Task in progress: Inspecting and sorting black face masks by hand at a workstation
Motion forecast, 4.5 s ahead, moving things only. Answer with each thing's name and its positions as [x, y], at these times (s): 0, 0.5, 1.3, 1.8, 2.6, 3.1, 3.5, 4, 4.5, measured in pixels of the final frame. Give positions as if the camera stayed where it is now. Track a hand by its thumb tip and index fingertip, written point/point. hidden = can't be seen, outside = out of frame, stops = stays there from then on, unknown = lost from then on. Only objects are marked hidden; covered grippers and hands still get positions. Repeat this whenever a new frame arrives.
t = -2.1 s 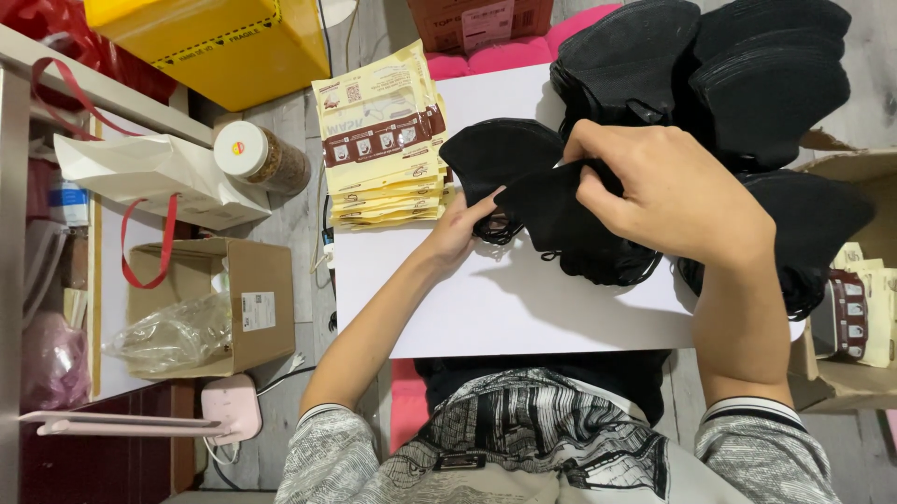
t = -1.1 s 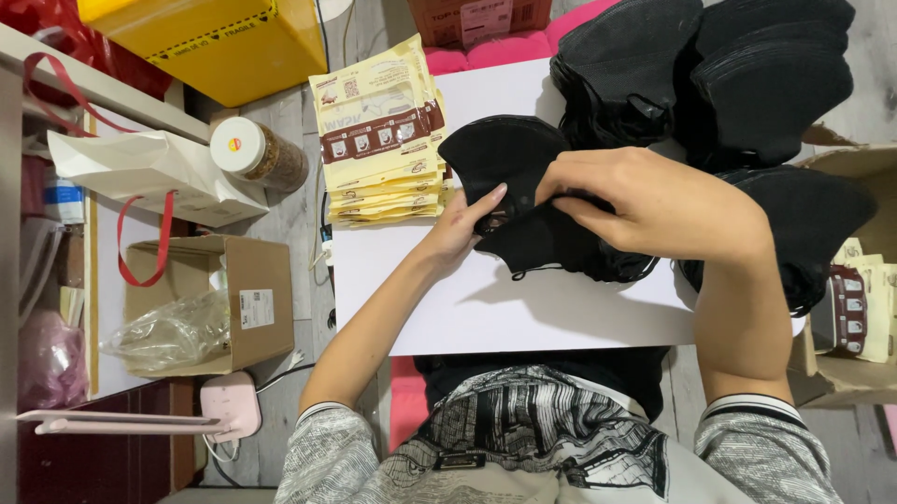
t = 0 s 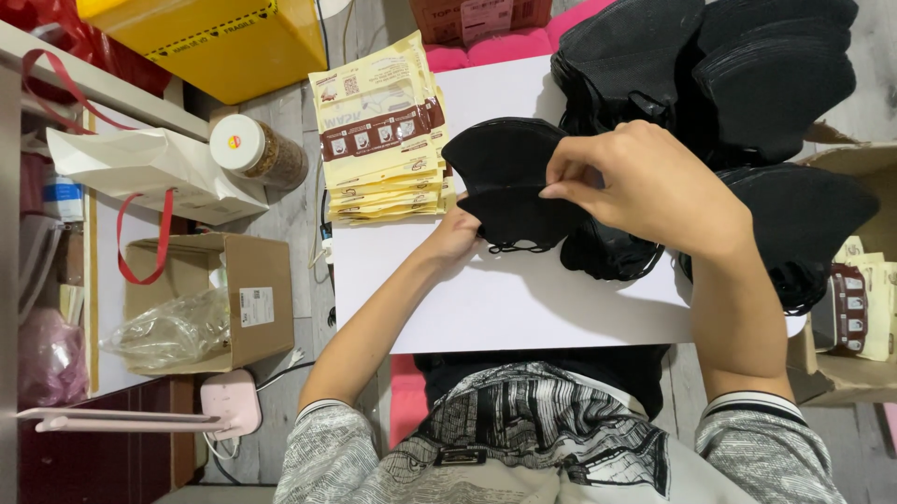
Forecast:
stack of black face masks: [502, 154] [505, 178] [508, 189] [508, 192] [505, 212] [497, 215] [499, 215] stops
black face mask: [520, 214] [509, 191] hidden hidden hidden hidden hidden hidden hidden
left hand: [485, 233]/[477, 219] [492, 226]/[495, 209] [510, 219]/[535, 198] [463, 184]/[518, 184] [485, 187]/[505, 157] [466, 169]/[499, 166] [480, 181]/[502, 163] [474, 176]/[503, 169] [481, 179]/[508, 154]
right hand: [548, 194]/[556, 185] [537, 163]/[553, 158] [536, 157]/[543, 121] [534, 155]/[554, 142] [529, 181]/[531, 169] [522, 192]/[527, 174] [529, 185]/[547, 182] [530, 193]/[548, 185] [538, 198]/[541, 186]

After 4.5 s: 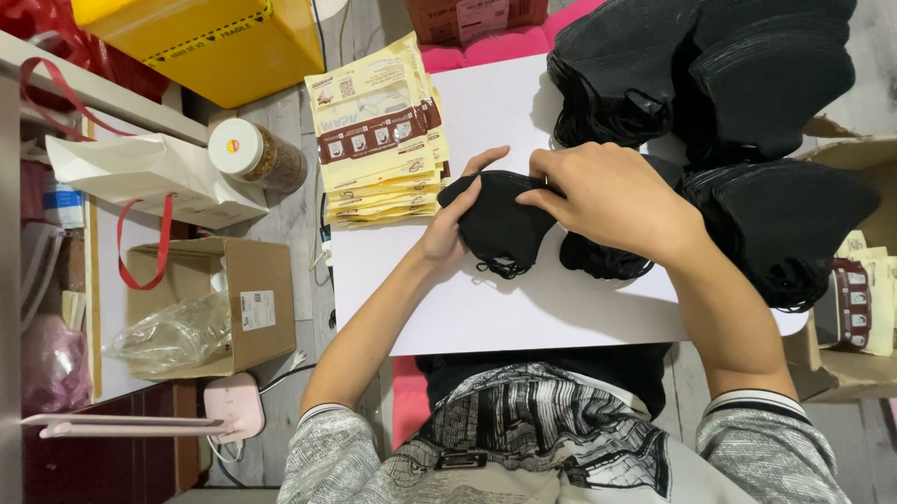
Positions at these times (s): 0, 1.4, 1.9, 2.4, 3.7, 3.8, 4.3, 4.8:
stack of black face masks: [500, 218] [513, 183] [507, 174] stops
left hand: [478, 178]/[505, 152] [533, 213]/[541, 195] [524, 196]/[533, 187] [518, 198]/[526, 190] [518, 187]/[533, 180] stops
right hand: [535, 197]/[538, 185] [556, 160]/[568, 148] [568, 175]/[571, 141] [594, 192]/[595, 144] [618, 177]/[613, 140] [617, 175]/[613, 137] [623, 169]/[609, 141] [620, 164]/[600, 144]

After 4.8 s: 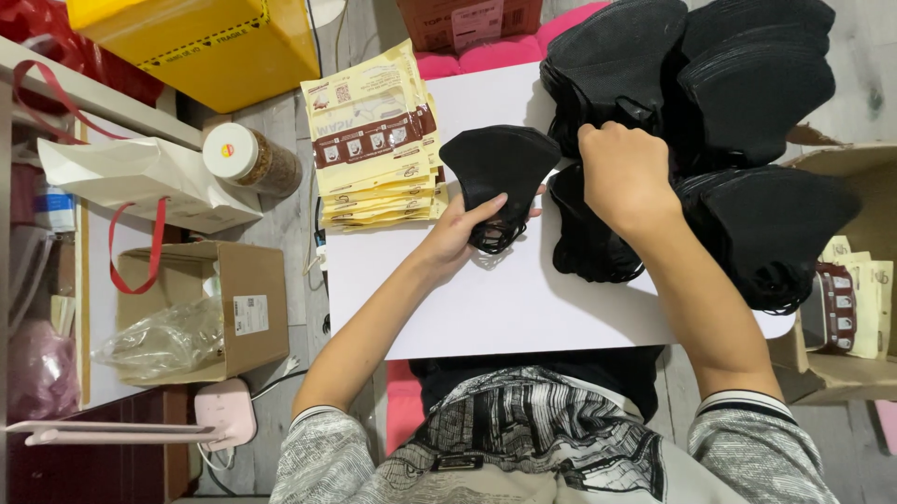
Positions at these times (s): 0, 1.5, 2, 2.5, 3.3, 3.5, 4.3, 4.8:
black face mask: hidden hidden hidden [601, 213] [602, 213] [602, 207] [584, 197] [554, 195]
right hand: [613, 169]/[594, 150] [619, 168]/[609, 166] [619, 182]/[614, 183] [628, 192]/[627, 188] [596, 178]/[607, 172] [593, 171]/[602, 167] [575, 158]/[602, 149] [554, 157]/[573, 151]

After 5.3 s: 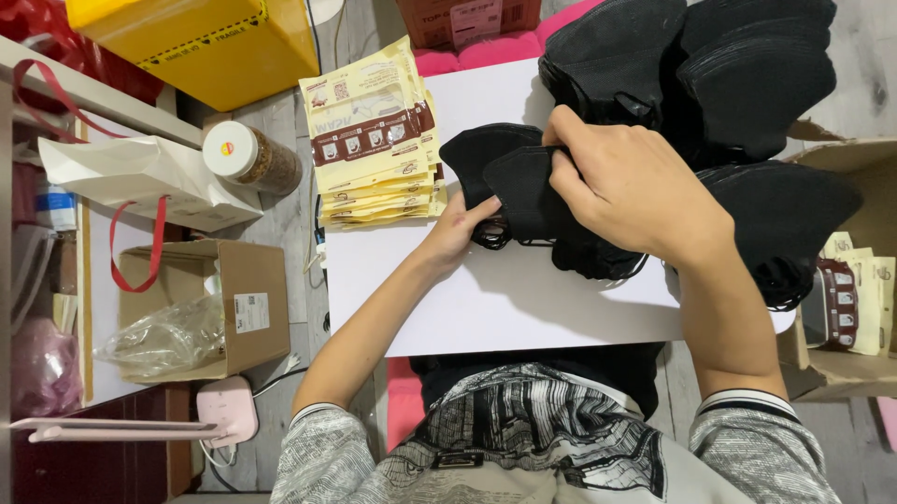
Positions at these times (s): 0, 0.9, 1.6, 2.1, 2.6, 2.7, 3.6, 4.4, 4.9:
stack of black face masks: [476, 165] [494, 164] [494, 166] [495, 168] [502, 188] [502, 191] [502, 202] [508, 226] [516, 212]
black face mask: [537, 193] [513, 248] [509, 220] [505, 210] [504, 192] [504, 193] hidden hidden hidden
left hand: [498, 200]/[502, 184] [506, 197]/[519, 196] [513, 208]/[520, 196] [511, 211]/[517, 200] [501, 225]/[507, 211] [502, 226]/[508, 213] [422, 189]/[500, 173] [484, 194]/[507, 170] [483, 188]/[494, 144]
right hand: [559, 157]/[560, 150] [521, 233]/[503, 222] [534, 193]/[532, 190] [539, 187]/[534, 177] [527, 166]/[551, 155] [528, 166]/[549, 155] [528, 166]/[532, 154] [528, 195]/[525, 182] [533, 194]/[539, 173]

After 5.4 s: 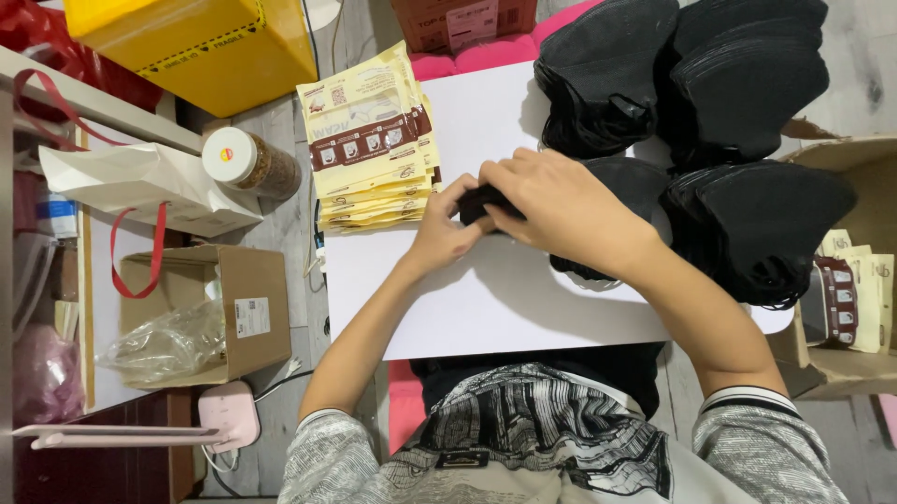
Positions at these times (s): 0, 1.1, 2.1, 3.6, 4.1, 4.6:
stack of black face masks: [485, 204] [474, 191] [479, 227] [499, 199] [499, 194] [496, 187]
left hand: [500, 222]/[489, 195] [499, 200]/[490, 192] [452, 209]/[484, 189] [508, 230]/[526, 199] [513, 231]/[531, 195] [508, 209]/[525, 201]
right hand: [494, 213]/[489, 185] [495, 196]/[489, 170] [504, 208]/[500, 194] [540, 173]/[539, 154] [540, 168]/[540, 150] [538, 174]/[554, 148]

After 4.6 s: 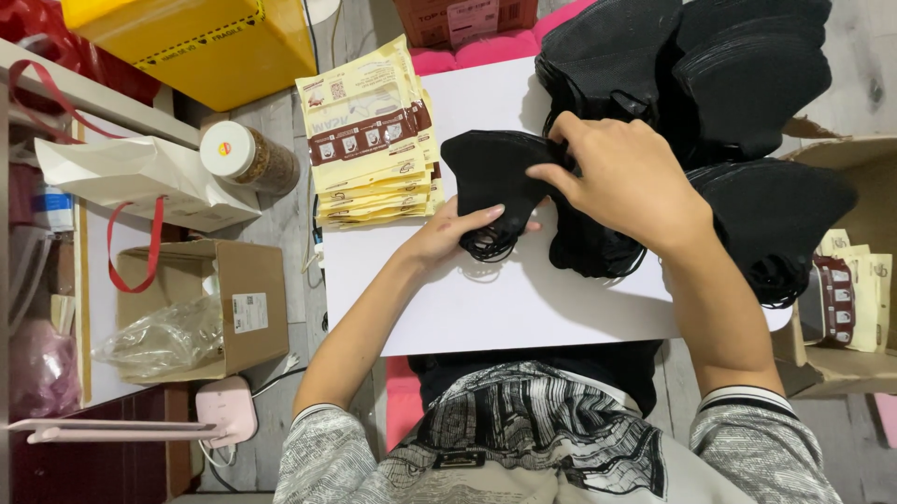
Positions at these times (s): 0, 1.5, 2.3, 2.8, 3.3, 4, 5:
stack of black face masks: [499, 183] [487, 168] [488, 169] [490, 169] stops
black face mask: hidden hidden hidden hidden hidden [591, 212] [599, 182]
left hand: [511, 206]/[527, 197] [497, 187]/[519, 176] [499, 187]/[521, 179] [500, 189]/[522, 183] [500, 189]/[522, 182] [503, 188]/[514, 171] [502, 194]/[528, 175]
right hand: [541, 170]/[557, 144] [600, 171]/[580, 148] [596, 170]/[576, 150] [601, 168]/[580, 155] [602, 159]/[585, 164] [597, 184]/[587, 161] [590, 130]/[627, 136]

